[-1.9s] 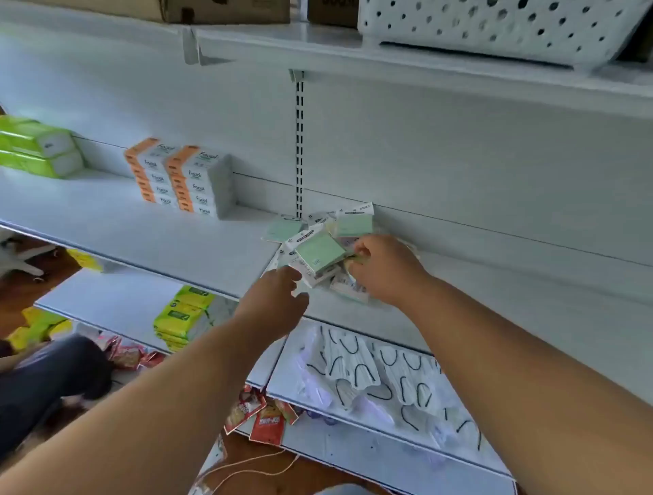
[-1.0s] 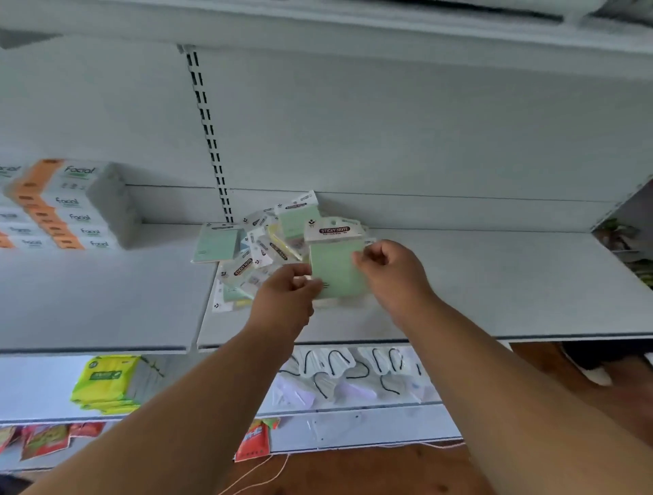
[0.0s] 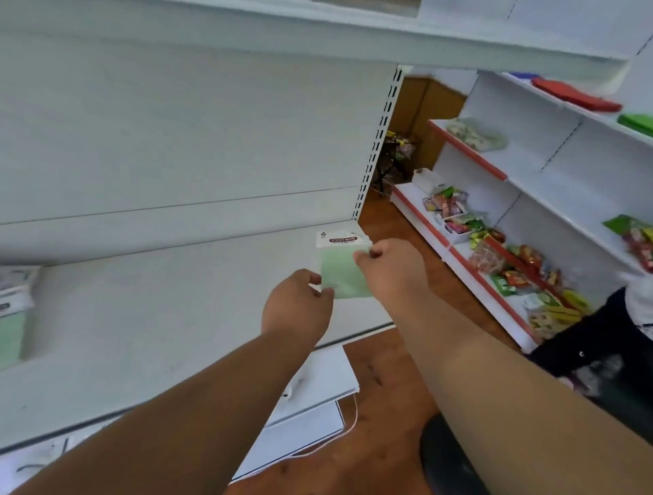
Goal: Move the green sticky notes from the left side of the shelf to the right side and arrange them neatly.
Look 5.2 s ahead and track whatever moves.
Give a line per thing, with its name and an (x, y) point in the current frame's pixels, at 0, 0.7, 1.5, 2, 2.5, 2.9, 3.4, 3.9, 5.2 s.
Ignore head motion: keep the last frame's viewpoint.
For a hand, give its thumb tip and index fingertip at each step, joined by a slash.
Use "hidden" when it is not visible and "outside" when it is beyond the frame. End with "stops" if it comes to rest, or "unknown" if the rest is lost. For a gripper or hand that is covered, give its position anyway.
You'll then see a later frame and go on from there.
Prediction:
green sticky note pack: (345, 265) (344, 240) (338, 241) (338, 241) (338, 241) (338, 241) (338, 241) (338, 241) hidden
green sticky note pack: outside outside outside outside outside outside (273, 325) (347, 275) (343, 246)
left hand: (325, 282)/(320, 274) (335, 253)/(331, 255) (20, 349)/(21, 337) outside outside outside (246, 344)/(235, 319) (330, 294)/(328, 281) (147, 338)/(143, 327)
right hand: (361, 247)/(368, 264) (356, 233)/(358, 233) (71, 308)/(94, 301) outside outside outside (289, 309)/(305, 327) (359, 258)/(365, 259) (158, 281)/(176, 280)

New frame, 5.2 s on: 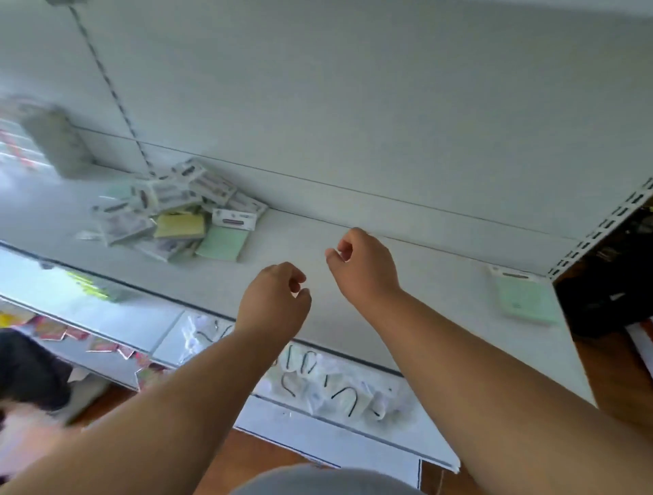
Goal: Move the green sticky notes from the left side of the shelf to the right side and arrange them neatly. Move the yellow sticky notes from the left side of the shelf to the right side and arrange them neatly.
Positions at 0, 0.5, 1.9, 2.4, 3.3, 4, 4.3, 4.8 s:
green sticky note pack: (227, 237) (227, 238) (516, 307) (512, 295) hidden (525, 299) stops
yellow sticky note pack: (180, 226) (180, 226) hidden hidden (137, 214) (258, 231) (404, 269) (443, 265)
left hand: (303, 287)/(303, 277) (188, 253)/(185, 241) (501, 312)/(491, 300) (518, 303)/(498, 294) (152, 245)/(150, 230) (268, 256)/(268, 242) (389, 288)/(386, 269) (407, 281)/(396, 275)
right hand: (330, 247)/(342, 252) (224, 235)/(237, 234) (550, 298)/(547, 307) (547, 285)/(557, 283) (185, 229)/(192, 235) (313, 241)/(318, 247) (414, 271)/(421, 265) (435, 276)/(445, 278)

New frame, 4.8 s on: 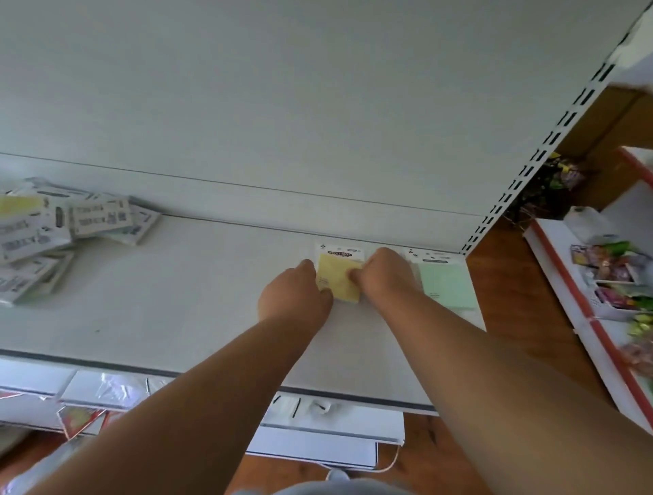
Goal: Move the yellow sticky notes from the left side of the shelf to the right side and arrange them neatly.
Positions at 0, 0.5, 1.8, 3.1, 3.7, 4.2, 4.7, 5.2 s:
yellow sticky note pack: (339, 274) (237, 260) (237, 260) hidden hidden hidden hidden hidden
yellow sticky note pack: (31, 237) (31, 237) (263, 276) (346, 273) stops
green sticky note pack: (99, 215) (99, 215) (99, 215) (122, 222) (127, 207) (326, 277) (443, 282) (455, 284)
left hand: (321, 284)/(311, 277) (144, 267)/(141, 260) (232, 288)/(237, 285) (76, 247)/(84, 238) (80, 234)/(89, 226) (292, 288)/(291, 286) (436, 284)/(414, 286) (351, 297)/(352, 296)
right hand: (354, 272)/(364, 272) (170, 249)/(179, 248) (268, 264)/(279, 281) (107, 243)/(132, 222) (122, 211)/(109, 217) (328, 264)/(340, 277) (460, 266)/(479, 283) (379, 261)/(386, 264)

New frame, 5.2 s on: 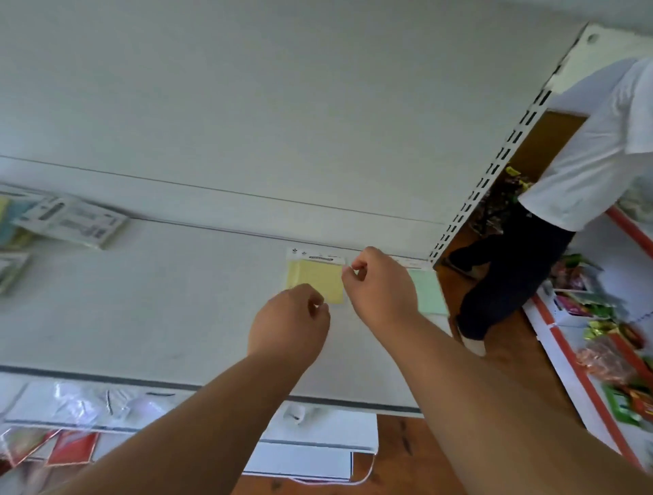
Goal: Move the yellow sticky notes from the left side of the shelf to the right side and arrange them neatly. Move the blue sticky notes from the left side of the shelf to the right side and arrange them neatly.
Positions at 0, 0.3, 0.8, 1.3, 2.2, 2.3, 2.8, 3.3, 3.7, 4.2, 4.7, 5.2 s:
yellow sticky note pack: (73, 220) (73, 220) (104, 218) (160, 228) (318, 275) (312, 275) (329, 276) (329, 276) (329, 276) hidden hidden hidden
yellow sticky note pack: outside outside outside outside outside outside outside outside outside (279, 283) (310, 274) (314, 276)
left hand: (319, 300)/(320, 298) (93, 282)/(105, 270) outside (87, 243)/(97, 252) (303, 280)/(290, 274) (297, 278)/(281, 272) (40, 274)/(47, 267) outside outside (249, 292)/(244, 288) (291, 275)/(277, 279) (75, 262)/(67, 248)
right hand: (347, 265)/(354, 267) (143, 251)/(159, 247) (72, 229)/(86, 216) (157, 214)/(145, 225) (338, 265)/(349, 266) (332, 259)/(342, 256) (61, 245)/(75, 249) outside outside/(1, 226) (285, 265)/(296, 281) (327, 257)/(337, 256) (105, 244)/(120, 251)

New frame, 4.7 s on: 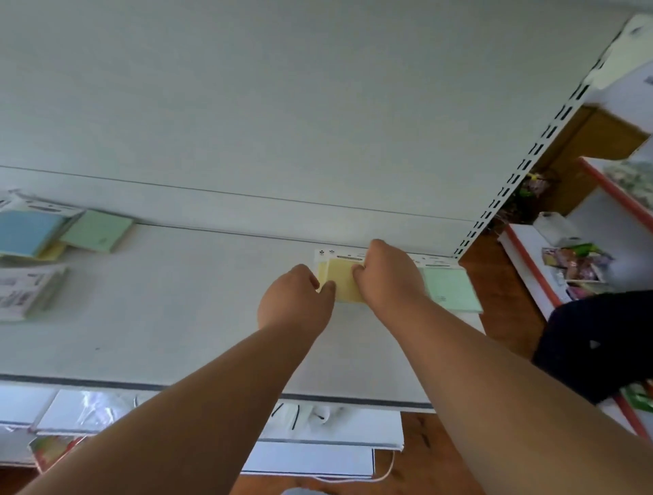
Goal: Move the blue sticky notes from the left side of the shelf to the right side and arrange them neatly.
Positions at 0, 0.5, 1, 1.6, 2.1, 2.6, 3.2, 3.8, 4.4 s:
green sticky note pack: (96, 231) (96, 231) (99, 253) (148, 258) (159, 269) (285, 276) (451, 291) hidden hidden
left hand: (328, 278)/(313, 282) (118, 273)/(107, 259) (45, 260)/(59, 247) (116, 274)/(134, 260) (100, 272)/(105, 273) (241, 283)/(248, 269) (443, 299)/(439, 299) (406, 301)/(393, 290) outside
right hand: (361, 259)/(370, 257) (146, 255)/(160, 260) (93, 253)/(86, 254) (144, 258)/(157, 271) (151, 252)/(154, 262) (289, 257)/(298, 268) (479, 272)/(480, 285) (421, 257)/(428, 259) (53, 287)/(68, 287)

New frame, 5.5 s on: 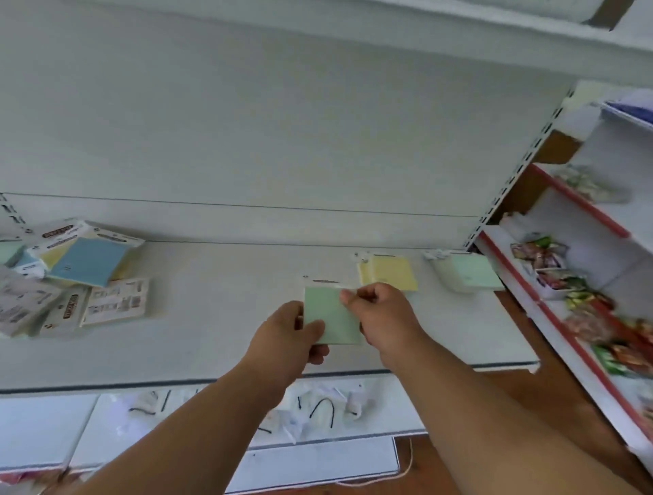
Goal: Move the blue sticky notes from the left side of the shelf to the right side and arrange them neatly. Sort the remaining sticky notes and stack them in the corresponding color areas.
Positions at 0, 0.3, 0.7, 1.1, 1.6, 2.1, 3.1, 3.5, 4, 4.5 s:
green sticky note pack: (332, 311) (449, 324) (486, 328) (487, 317) (487, 317) (487, 317) (487, 317) (487, 317) hidden hidden
blue sticky note pack: (107, 303) (107, 303) (107, 303) (107, 303) (119, 302) (100, 300) (316, 267) (308, 268) (297, 268) (297, 268)
blue sticky note pack: (90, 260) (90, 260) (90, 260) (90, 260) (90, 260) (90, 260) (90, 260) (90, 260) (51, 254) (104, 257)
left hand: (314, 327)/(321, 321) (449, 328)/(429, 314) (491, 330)/(468, 322) (391, 331)/(378, 326) (90, 337)/(78, 315) (59, 290)/(88, 298) (295, 282)/(292, 283) (274, 276)/(261, 278) (42, 280)/(28, 263) (64, 252)/(63, 247)
right hand: (339, 289)/(351, 298) (463, 308)/(480, 325) (504, 312)/(515, 313) (406, 300)/(418, 305) (129, 303)/(147, 306) (111, 327)/(99, 309) (331, 262)/(336, 268) (293, 252)/(299, 255) (87, 249)/(102, 250) (99, 252)/(101, 241)

